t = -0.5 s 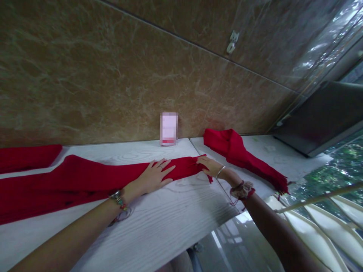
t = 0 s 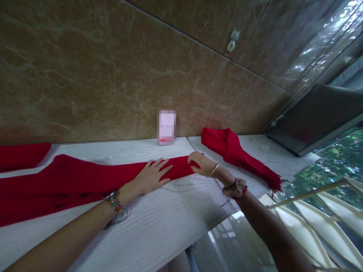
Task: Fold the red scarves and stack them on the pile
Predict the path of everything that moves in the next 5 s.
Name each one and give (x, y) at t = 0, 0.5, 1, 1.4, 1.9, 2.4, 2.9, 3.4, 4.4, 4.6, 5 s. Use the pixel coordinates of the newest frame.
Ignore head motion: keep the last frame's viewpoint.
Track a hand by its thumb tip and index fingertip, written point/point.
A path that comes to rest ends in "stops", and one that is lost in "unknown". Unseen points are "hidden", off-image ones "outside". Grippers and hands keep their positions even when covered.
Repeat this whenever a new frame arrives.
red fringed scarf: (102, 180) (104, 180) (104, 179) (105, 178) (104, 179) (103, 180) (104, 179) (140, 175) (121, 181) (115, 185) (125, 179)
right hand: (195, 164)/(188, 166) (205, 162)/(200, 162) (209, 161)/(203, 164) (206, 157)/(201, 160) (210, 162)/(205, 165) (206, 162)/(203, 165) (198, 158)/(194, 153) (100, 199)/(93, 175) outside outside (13, 208)/(5, 188)

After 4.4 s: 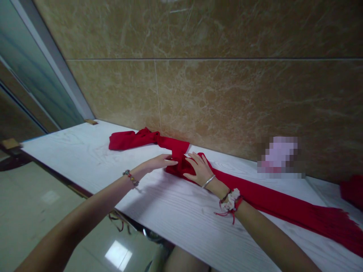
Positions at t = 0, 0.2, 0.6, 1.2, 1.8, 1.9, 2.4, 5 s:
red fringed scarf: (235, 187) (236, 187) (237, 187) (229, 183) (211, 176) (210, 176) (199, 173) (162, 168)
left hand: (178, 163)/(178, 164) (184, 157)/(185, 160) (174, 162)/(170, 166) (134, 140)/(131, 139) (142, 156)/(148, 156) (135, 149)/(140, 148) (115, 151)/(119, 142) unknown
right hand: (183, 174)/(183, 160) (181, 162)/(182, 151) (185, 170)/(185, 159) (194, 167)/(191, 156) (197, 185)/(197, 162) (198, 186)/(198, 163) (201, 187)/(197, 173) (151, 173)/(145, 165)

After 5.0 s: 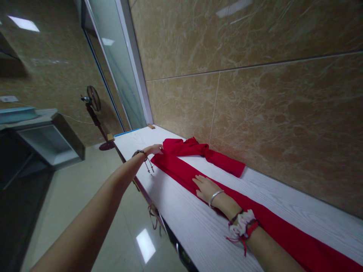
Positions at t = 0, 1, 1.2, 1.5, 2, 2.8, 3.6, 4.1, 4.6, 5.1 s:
red fringed scarf: (210, 189) (213, 194) (213, 192) (214, 191) (234, 207) (276, 235) (296, 253) (300, 255) (285, 246) (268, 233)
right hand: (198, 191)/(192, 179) (206, 194)/(191, 184) (205, 193)/(191, 184) (203, 196)/(189, 188) (234, 210)/(216, 198) (278, 243)/(251, 222) outside/(286, 255) outside outside unknown

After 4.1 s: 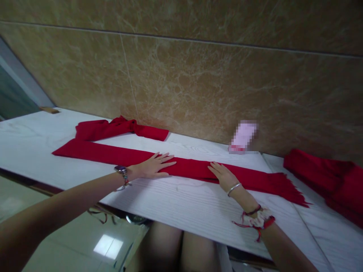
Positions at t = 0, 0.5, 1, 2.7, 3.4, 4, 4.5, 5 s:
red fringed scarf: (190, 168) (185, 168) (178, 167) (175, 165) (174, 166) (181, 167) (190, 167) (197, 167)
left hand: (169, 175)/(176, 163) (169, 175)/(175, 163) (208, 185)/(214, 173) (194, 170)/(200, 164) (200, 168)/(204, 162) (206, 174)/(212, 167) (213, 182)/(219, 173) (149, 161)/(156, 153)
right hand: (220, 175)/(205, 168) (235, 183)/(214, 171) (255, 188)/(237, 176) (251, 179)/(246, 170) (251, 169)/(251, 168) (282, 180)/(274, 179) unknown

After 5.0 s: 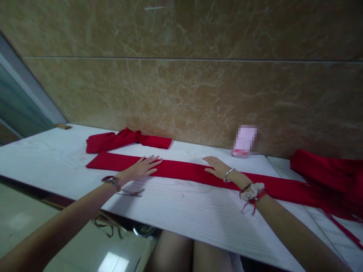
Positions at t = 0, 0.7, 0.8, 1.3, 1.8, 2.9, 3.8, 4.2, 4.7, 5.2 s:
red fringed scarf: (201, 173) (199, 172) (200, 173) (208, 174) (235, 181) (178, 138) (187, 164) (188, 165) (186, 166) (185, 166)
left hand: (155, 169)/(161, 162) (122, 162)/(121, 158) (122, 160)/(120, 157) (160, 139)/(162, 139) (194, 153)/(197, 155) (165, 114)/(161, 118) (186, 154)/(185, 151) (192, 174)/(197, 167) (204, 174)/(211, 171) (202, 178)/(211, 178)
right hand: (208, 170)/(203, 162) (208, 173)/(206, 169) (208, 173)/(208, 170) (210, 163)/(208, 161) (199, 171)/(204, 157) (249, 139)/(248, 142) unknown

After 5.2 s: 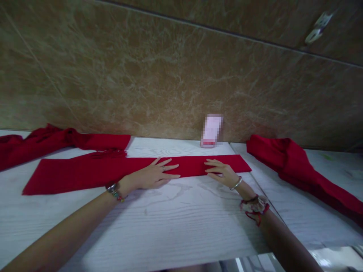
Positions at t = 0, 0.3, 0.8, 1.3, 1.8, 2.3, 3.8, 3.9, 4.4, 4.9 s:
red fringed scarf: (147, 170) (150, 170) (152, 168) (175, 166) (180, 167) (171, 166) (159, 167) stops
left hand: (169, 181)/(179, 178) (168, 184)/(179, 180) (170, 187)/(180, 175) (128, 176)/(138, 159) (74, 173)/(84, 150) (32, 151)/(46, 138) (20, 180)/(33, 182) (15, 178)/(30, 179) (9, 184)/(31, 182) outside/(20, 190)
right hand: (206, 173)/(200, 170) (200, 178)/(194, 168) (200, 173)/(196, 162) (217, 164)/(212, 160) (138, 184)/(132, 169) (145, 174)/(136, 169) (140, 170)/(136, 175) (141, 168)/(136, 172) (140, 169)/(136, 171) (142, 175)/(132, 178)

